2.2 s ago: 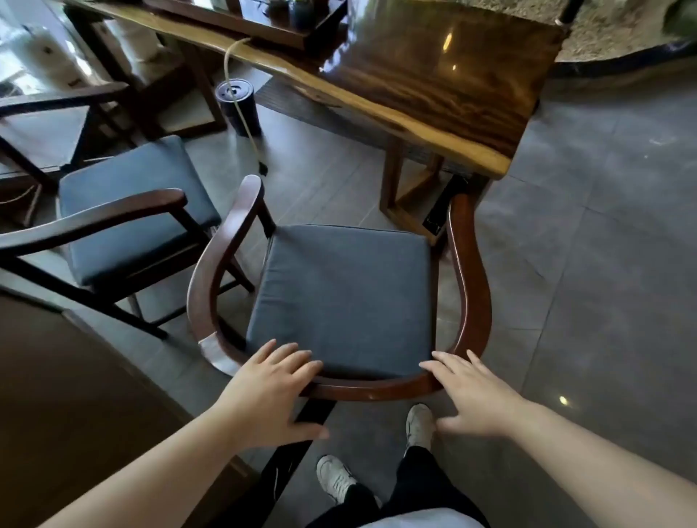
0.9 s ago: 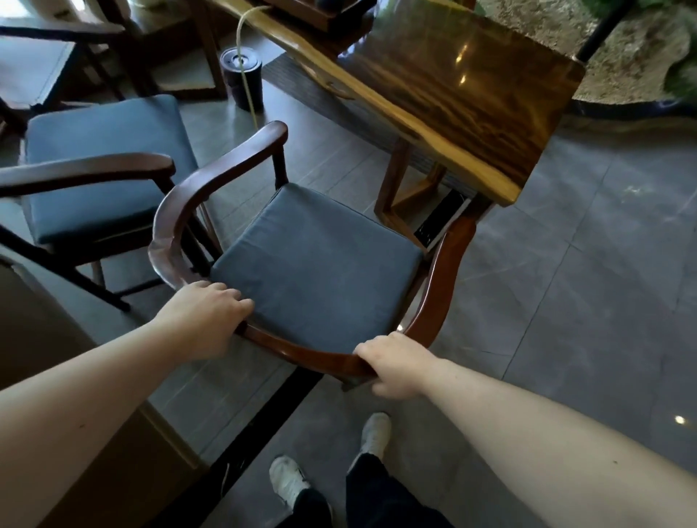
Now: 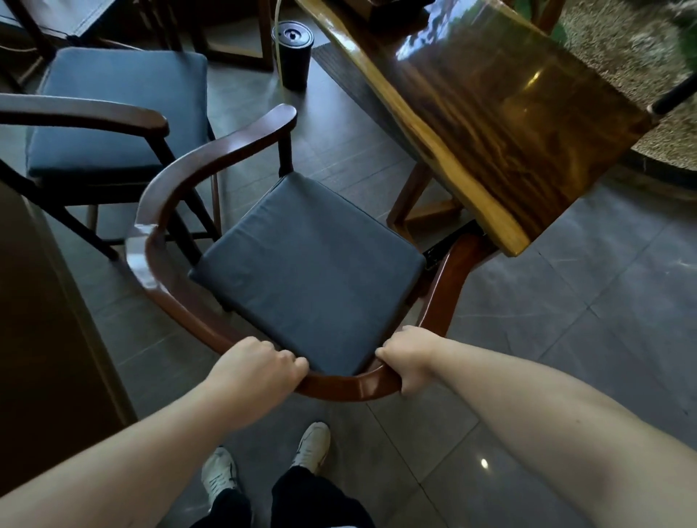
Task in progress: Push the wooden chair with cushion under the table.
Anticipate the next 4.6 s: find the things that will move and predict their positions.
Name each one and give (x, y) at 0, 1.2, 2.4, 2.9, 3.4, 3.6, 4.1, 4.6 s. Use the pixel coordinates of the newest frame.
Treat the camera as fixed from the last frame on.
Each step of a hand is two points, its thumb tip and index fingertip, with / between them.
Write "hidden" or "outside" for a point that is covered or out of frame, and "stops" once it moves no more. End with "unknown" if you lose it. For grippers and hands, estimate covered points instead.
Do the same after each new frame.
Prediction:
wooden armchair with blue cushion: (308, 272) (281, 223) (263, 162) (275, 172) (301, 192) (300, 197) (312, 203) (315, 200)
left hand: (284, 368)/(288, 368) (155, 299)/(195, 288) (161, 186)/(185, 194) (169, 211)/(197, 215) (215, 259)/(219, 257) (212, 259)/(213, 257) (231, 267)/(233, 260) (250, 273)/(244, 272)
right hand: (404, 393)/(395, 366) (249, 376)/(259, 338) (212, 264)/(232, 264) (261, 319)/(298, 308) (333, 288)/(357, 312) (336, 290)/(355, 313) (358, 300)/(375, 321) (361, 307)/(381, 319)

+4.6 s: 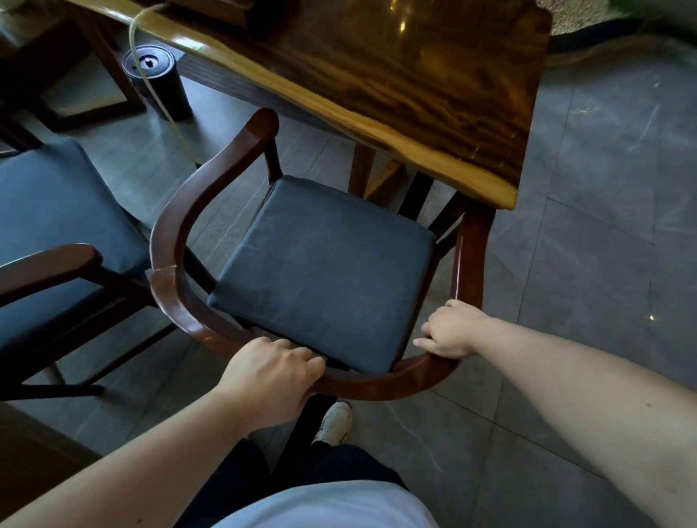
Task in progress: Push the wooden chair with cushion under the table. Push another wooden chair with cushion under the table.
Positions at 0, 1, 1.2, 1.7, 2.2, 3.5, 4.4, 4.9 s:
wooden armchair with blue cushion: (327, 270) (230, 243) stops
wooden armchair with blue cushion: (54, 240) (54, 240) (54, 240) (54, 240) (52, 249) (70, 245) (110, 235) (113, 232)
left hand: (315, 388)/(303, 386) outside outside outside outside outside outside outside
right hand: (412, 338)/(429, 334) (91, 297)/(89, 242) (20, 308)/(12, 251) outside outside outside (40, 320)/(44, 297) (43, 315)/(46, 298)

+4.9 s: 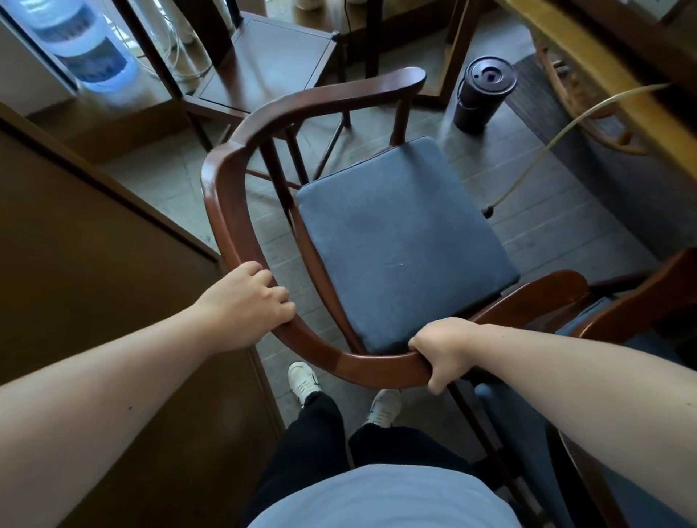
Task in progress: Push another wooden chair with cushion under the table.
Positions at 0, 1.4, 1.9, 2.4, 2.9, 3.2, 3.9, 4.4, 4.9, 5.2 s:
wooden armchair with blue cushion: (403, 242) (414, 227) (416, 228) (418, 217) (421, 209) (420, 208) (442, 208) (449, 191) (462, 189) (467, 186)
left hand: (276, 315)/(284, 312) (287, 246)/(306, 236) (253, 266)/(278, 269) (258, 226)/(276, 228) (284, 189)/(301, 199) (274, 191)/(291, 200) (326, 207)/(320, 195) (331, 170)/(334, 156) (359, 190)/(370, 167) (361, 180)/(373, 157)
right hand: (432, 390)/(428, 362) (317, 345)/(348, 324) (336, 362)/(345, 328) (324, 318)/(337, 294) (324, 287)/(335, 263) (367, 322)/(371, 309) (401, 317)/(406, 279) (395, 271)/(405, 257) (439, 278)/(446, 261) (435, 268)/(443, 252)

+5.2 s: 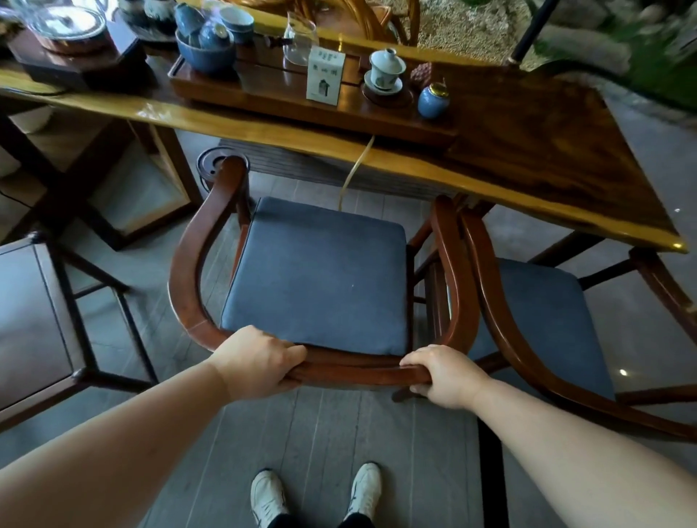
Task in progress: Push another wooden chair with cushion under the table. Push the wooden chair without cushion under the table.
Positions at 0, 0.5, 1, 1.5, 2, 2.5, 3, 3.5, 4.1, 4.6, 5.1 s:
wooden chair without cushion: (22, 327) (22, 327) (22, 327) (22, 327) (22, 327) (22, 327) (22, 327) (22, 327) outside outside outside
left hand: (287, 387)/(284, 364) (290, 393)/(277, 374) (298, 396)/(292, 344) (144, 376)/(122, 334) outside outside outside outside outside outside outside
right hand: (410, 386)/(398, 366) (408, 395)/(394, 372) (362, 414)/(353, 347) (275, 384)/(260, 315) (153, 358)/(129, 304) outside outside outside outside outside outside

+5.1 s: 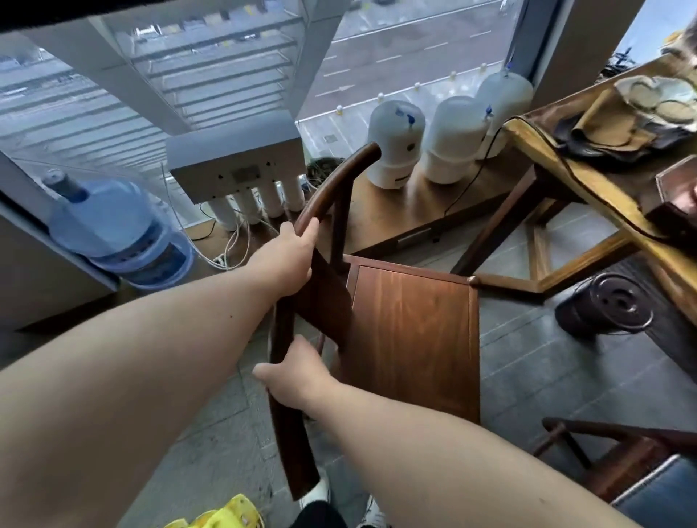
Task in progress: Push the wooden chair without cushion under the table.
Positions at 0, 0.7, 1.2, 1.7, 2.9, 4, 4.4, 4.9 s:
wooden chair without cushion: (405, 343) (450, 373) (468, 380) (474, 369) (495, 387) (517, 356) (538, 352) (558, 358)
left hand: (306, 263)/(312, 214) (358, 345)/(359, 311) (373, 364)/(384, 355) (391, 369)/(400, 354) (407, 408)/(418, 402) (447, 351)/(455, 351) (460, 325)/(466, 326) (478, 343)/(483, 345)
right hand: (253, 364)/(279, 348) (373, 511)/(382, 474) outside/(439, 514) outside/(473, 513) outside (548, 524)/(554, 519) (547, 488)/(552, 483) (590, 512)/(594, 508)

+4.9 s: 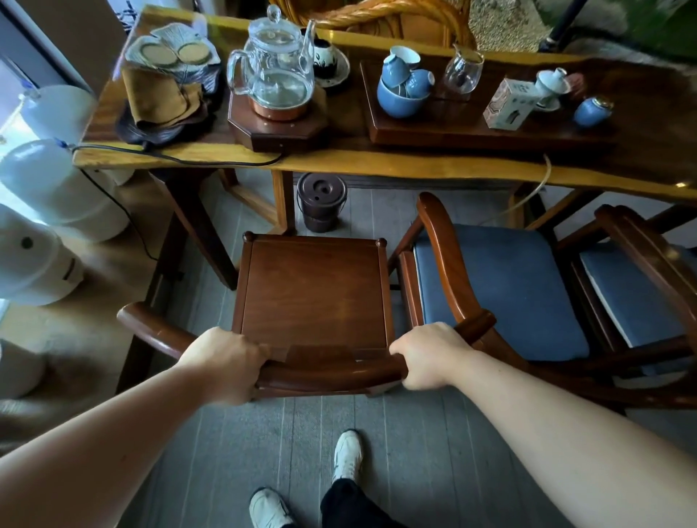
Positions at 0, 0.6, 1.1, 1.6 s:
wooden chair without cushion: (314, 299) (324, 304) (333, 303) (344, 307)
left hand: (257, 373)/(263, 365) (257, 375)/(264, 367) (267, 375)/(274, 366) (315, 332)/(308, 269)
right hand: (404, 377)/(404, 370) (407, 382)/(406, 375) (415, 381)/(411, 373) (380, 340)/(364, 279)

